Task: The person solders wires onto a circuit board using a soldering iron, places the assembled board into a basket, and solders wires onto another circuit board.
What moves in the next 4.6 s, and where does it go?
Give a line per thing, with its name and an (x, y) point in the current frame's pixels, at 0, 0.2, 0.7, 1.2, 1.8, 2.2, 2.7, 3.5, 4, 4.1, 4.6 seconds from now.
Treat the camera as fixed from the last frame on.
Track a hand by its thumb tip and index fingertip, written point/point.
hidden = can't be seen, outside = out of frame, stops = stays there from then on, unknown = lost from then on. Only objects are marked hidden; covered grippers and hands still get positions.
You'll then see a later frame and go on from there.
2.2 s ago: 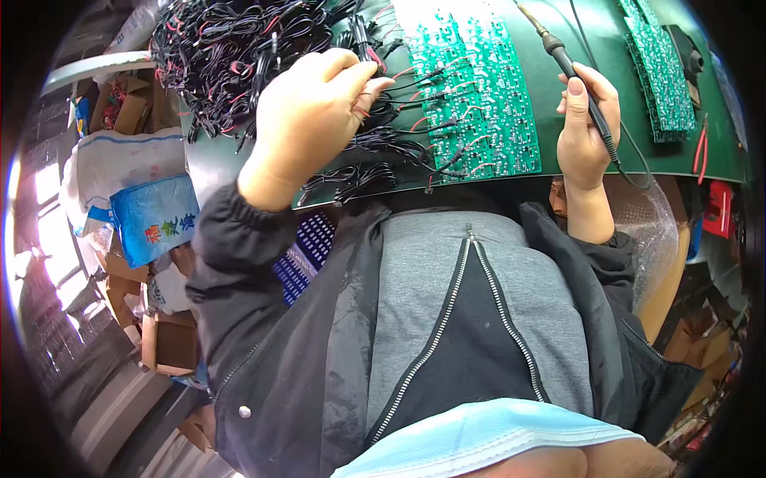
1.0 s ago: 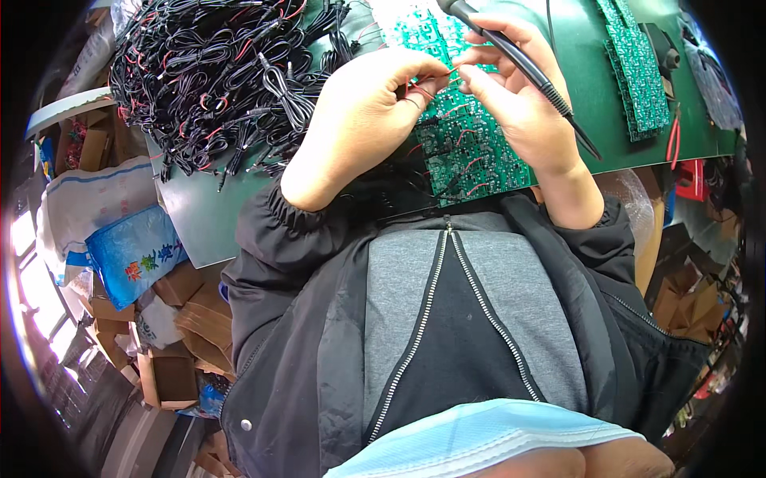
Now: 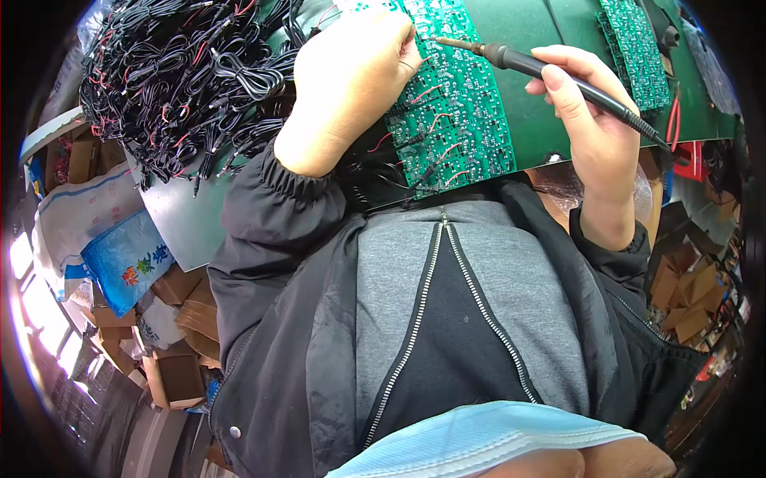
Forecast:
black soldering iron: (548, 72) (545, 68) (538, 70) (541, 75) (538, 77) (541, 75) (542, 75) outside hidden hidden hidden
coiled black cable with red lead: (251, 75) (251, 76) (249, 75) (249, 75) (250, 76) (249, 75) (250, 73) (260, 73) (263, 75) (263, 75) (269, 73)
right hand: (547, 73)/(534, 49) (545, 69)/(533, 49) (535, 72)/(524, 49) (533, 79)/(525, 55) (530, 82)/(523, 57) (531, 79)/(524, 54) (532, 80)/(527, 54) outside outside outside outside

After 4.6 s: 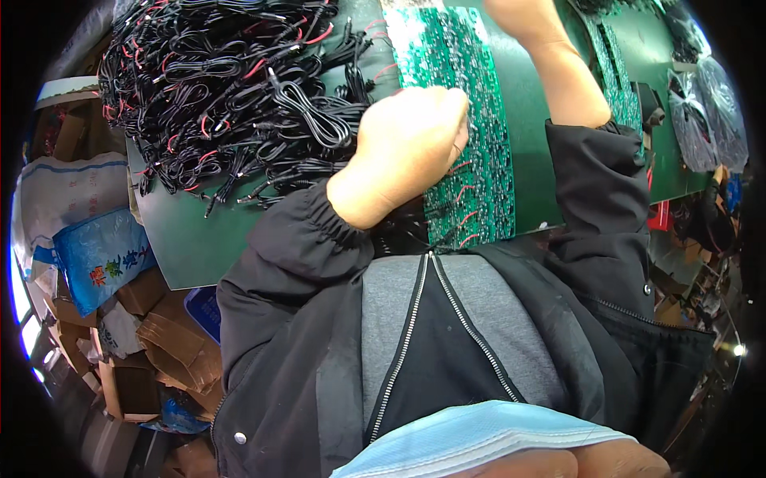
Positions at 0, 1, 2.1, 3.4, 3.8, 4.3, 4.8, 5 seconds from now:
black soldering iron: hidden (552, 160) (537, 124) (549, 150) (566, 144) (570, 137) stops
coiled black cable with red lead: (314, 114) (301, 115) (302, 112) (301, 111) (296, 107) (290, 103) (283, 98) (281, 105)
left hand: (459, 121)/(450, 115) (445, 113)/(437, 109) (452, 102)/(446, 95) (442, 104)/(433, 100) (451, 72)/(442, 47) (427, 87)/(416, 77) (411, 113)/(404, 94) (402, 118)/(400, 101)
right hand: outside (550, 165)/(545, 150) (502, 109)/(505, 81) (546, 156)/(542, 134) (564, 150)/(560, 126) (572, 144)/(566, 121) (574, 148)/(569, 125) (570, 143)/(564, 122)

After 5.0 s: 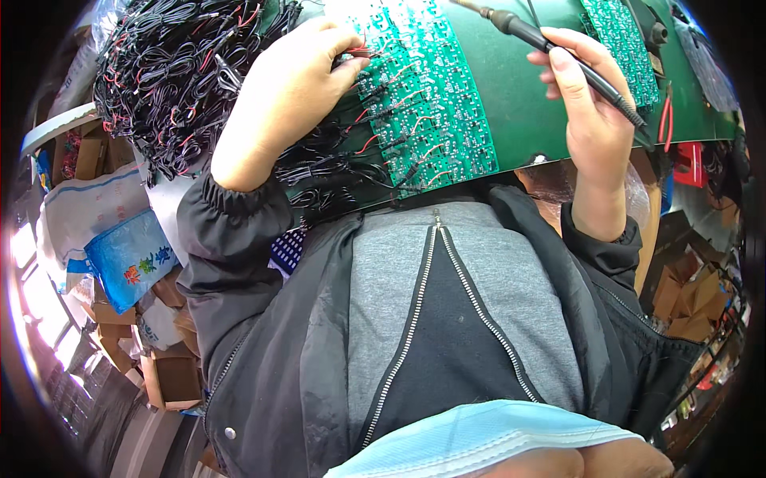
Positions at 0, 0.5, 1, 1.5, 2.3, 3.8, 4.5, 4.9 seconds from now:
black soldering iron: (555, 50) (537, 28) (539, 37) (538, 54) (516, 47) (516, 42) (511, 44) (527, 46)
coiled black cable with red lead: (232, 76) (235, 61) (233, 59) (254, 44) (258, 48) (251, 46) stops
left hand: (358, 62)/(354, 47) (367, 8)/(368, 1) (363, 17)/(361, 12) (390, 19)/(385, 10) (392, 23)/(381, 14) (385, 16)/(378, 12) stops
right hand: (556, 54)/(544, 32) (508, 32)/(505, 3) (525, 43)/(519, 17) (536, 56)/(527, 35) (510, 53)/(497, 33) (513, 47)/(503, 26) (500, 49)/(489, 28) (522, 51)/(513, 29)

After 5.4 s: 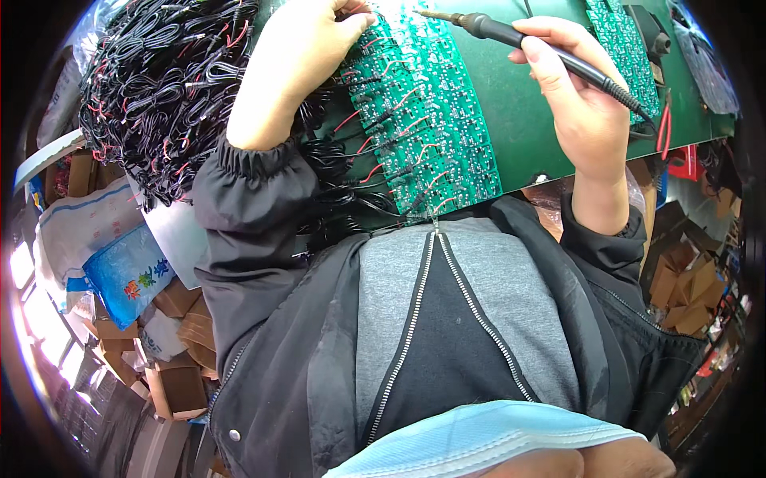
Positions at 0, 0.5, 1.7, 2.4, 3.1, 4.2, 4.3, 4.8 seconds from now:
black soldering iron: (539, 47) (540, 49) (502, 35) (511, 36) (519, 54) (500, 43) stops
left hand: (371, 9)/(370, 1) (367, 14)/(372, 3) (375, 11)/outside (375, 13)/outside (375, 17)/(366, 10) (375, 17)/(360, 16) stops
right hand: (532, 51)/(521, 27) (538, 54)/(526, 31) (487, 41)/(481, 20) (495, 46)/(490, 24) (510, 57)/(501, 33) (491, 49)/(481, 26) stops

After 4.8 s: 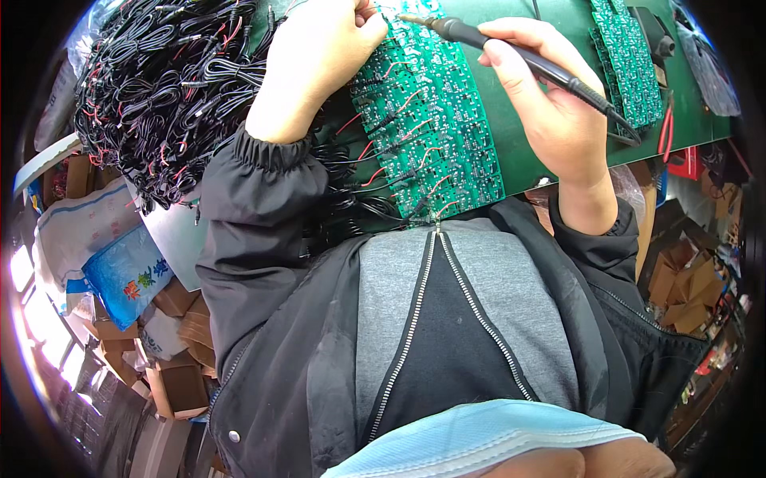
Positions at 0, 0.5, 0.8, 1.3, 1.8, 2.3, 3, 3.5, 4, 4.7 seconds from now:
black soldering iron: (507, 48) (533, 40) outside outside outside outside (513, 4) (503, 2) outside (533, 0)
left hand: (379, 15)/(362, 14) (361, 1)/outside outside outside outside outside outside outside outside outside
right hand: (495, 55)/(484, 30) (522, 45)/(517, 20) outside outside outside outside (502, 5)/outside (491, 1)/outside (502, 1)/outside outside

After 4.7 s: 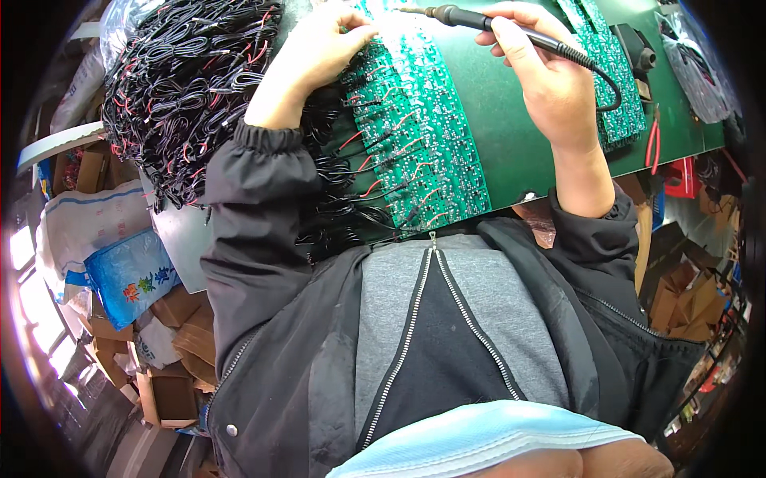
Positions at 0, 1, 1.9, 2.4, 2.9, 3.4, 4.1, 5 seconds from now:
black soldering iron: (505, 26) (468, 31) (508, 70) (505, 69) (498, 72) (511, 59) (463, 26) (481, 9)
coiled black cable with red lead: hidden hidden (253, 55) (116, 107) (342, 6) (338, 3) (357, 10) (358, 10)
left hand: (376, 25)/(379, 19) (371, 26)/(357, 23) (249, 55)/(244, 49) (115, 36)/(110, 49) (361, 5)/(346, 1) (361, 3)/outside (366, 13)/(354, 7) (367, 13)/(355, 7)
right hand: (497, 24)/(483, 19) (453, 37)/(447, 25) (495, 70)/(493, 51) (495, 74)/(492, 54) (485, 77)/(486, 59) (502, 63)/(497, 44) (450, 41)/(446, 28) (464, 17)/(460, 5)

